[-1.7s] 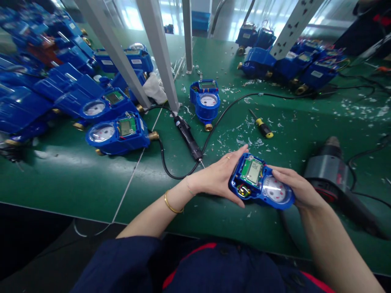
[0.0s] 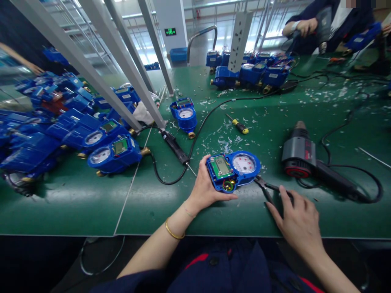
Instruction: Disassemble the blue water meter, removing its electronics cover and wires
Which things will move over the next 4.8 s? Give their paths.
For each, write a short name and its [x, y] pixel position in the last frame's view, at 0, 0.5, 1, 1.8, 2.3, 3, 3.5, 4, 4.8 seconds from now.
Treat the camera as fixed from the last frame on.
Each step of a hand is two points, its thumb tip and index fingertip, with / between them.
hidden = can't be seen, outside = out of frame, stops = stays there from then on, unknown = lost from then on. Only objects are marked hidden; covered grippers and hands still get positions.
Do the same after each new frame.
blue water meter: [232, 171] [239, 166] [240, 165] [239, 165] [237, 165] [234, 162] [235, 161] [237, 163] [239, 164]
black-handled pliers: [270, 190] [298, 185] [267, 175] [261, 180] [263, 184] [268, 157] [276, 156] [270, 169] [263, 181]
left hand: [238, 200]/[210, 156] [250, 196]/[219, 153] [243, 194]/[220, 153] [243, 190]/[219, 154] [242, 187]/[218, 154] [236, 183]/[217, 153] [235, 183]/[218, 151] [239, 186]/[218, 153] [241, 188]/[221, 155]
right hand: [270, 201]/[282, 188] [300, 198]/[299, 182] [266, 187]/[272, 172] [265, 187]/[278, 187] [267, 188]/[276, 186] [289, 157]/[285, 155] [275, 153]/[284, 153] [271, 173]/[276, 172] [279, 190]/[274, 188]

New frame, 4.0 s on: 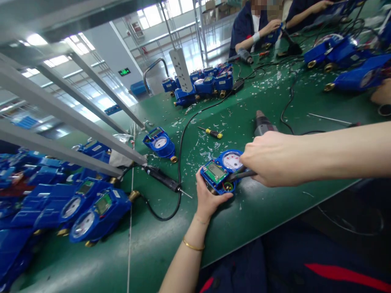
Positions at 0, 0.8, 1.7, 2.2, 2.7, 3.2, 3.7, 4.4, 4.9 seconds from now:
blue water meter: [222, 171] [225, 172] [223, 173] [226, 174] [229, 178] [230, 175] [232, 178] [239, 184] [241, 186]
black-handled pliers: [242, 173] [248, 181] [243, 182] [283, 181] [263, 178] [276, 166] stops
left hand: [233, 193]/[204, 168] [235, 195]/[207, 169] [231, 194]/[206, 169] [231, 201]/[205, 168] [230, 207]/[201, 170] [233, 204]/[201, 172] [234, 214]/[202, 177] [243, 227]/[207, 177] [243, 230]/[209, 179]
right hand: [250, 172]/[253, 169] [264, 183]/[260, 182] [257, 187]/[258, 183] [288, 188]/[290, 180] [263, 188]/[267, 169] [240, 180]/[237, 150] [243, 182]/[239, 153] [249, 192]/[244, 160] [251, 197]/[249, 164]

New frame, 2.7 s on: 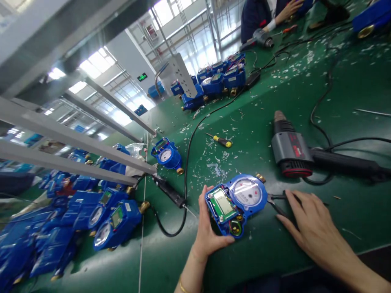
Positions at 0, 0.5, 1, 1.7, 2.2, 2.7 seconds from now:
blue water meter: [236, 203] [237, 202] [239, 205] [247, 214] [250, 217] [247, 215]
black-handled pliers: [281, 204] [300, 195] stops
left hand: [234, 244]/[205, 189] [237, 244]/[205, 192] [239, 254]/[207, 196] [250, 270]/[211, 199] [250, 274]/[212, 203] [247, 270]/[210, 202]
right hand: [280, 217]/[287, 192] [249, 211]/[245, 171] [251, 214]/[248, 176] [260, 226]/[255, 184] [263, 232]/[261, 192] [259, 228]/[259, 188]

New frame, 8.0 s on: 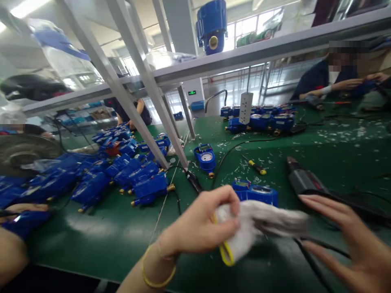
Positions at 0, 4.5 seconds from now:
white work glove: [257, 225] [271, 263]
left hand: [235, 220]/[230, 216] [242, 252]/[245, 251]

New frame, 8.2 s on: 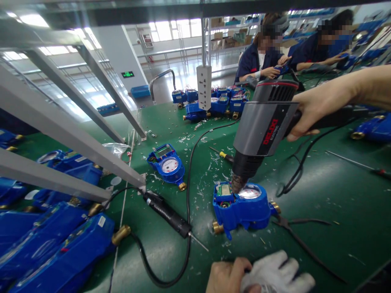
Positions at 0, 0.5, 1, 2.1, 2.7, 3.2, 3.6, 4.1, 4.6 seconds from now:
gray and red heat gun: [266, 125] [261, 126] [262, 125] [260, 127] [254, 126] [254, 127] [258, 124] [251, 125] [249, 128]
left hand: outside/[249, 269] outside/[248, 273] [268, 292]/[252, 275] outside/[258, 276] outside/[261, 278] outside/[260, 278] outside/[258, 278] outside/[258, 278] outside/[261, 279]
right hand: [291, 143]/[298, 138] [284, 142]/[285, 136] [290, 142]/[291, 136] [285, 143]/[283, 136] [279, 144]/[276, 137] [280, 143]/[274, 137] [288, 136]/[278, 129] [273, 139]/[275, 132] [276, 142]/[274, 138]

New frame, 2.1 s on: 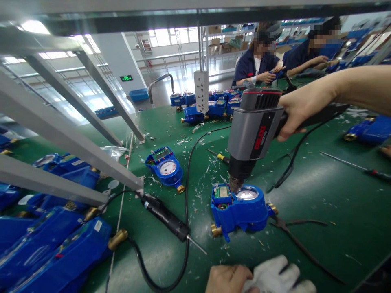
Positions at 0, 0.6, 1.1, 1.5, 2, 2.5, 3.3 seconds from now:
gray and red heat gun: [255, 129] [249, 129] [249, 130] [254, 127] [247, 128] [245, 130] [239, 133]
right hand: [279, 145]/[277, 138] [273, 146]/[270, 139] [274, 145]/[269, 139] [282, 138]/[272, 132] [268, 141]/[270, 134] [270, 144]/[269, 140] [264, 147]/[261, 141]

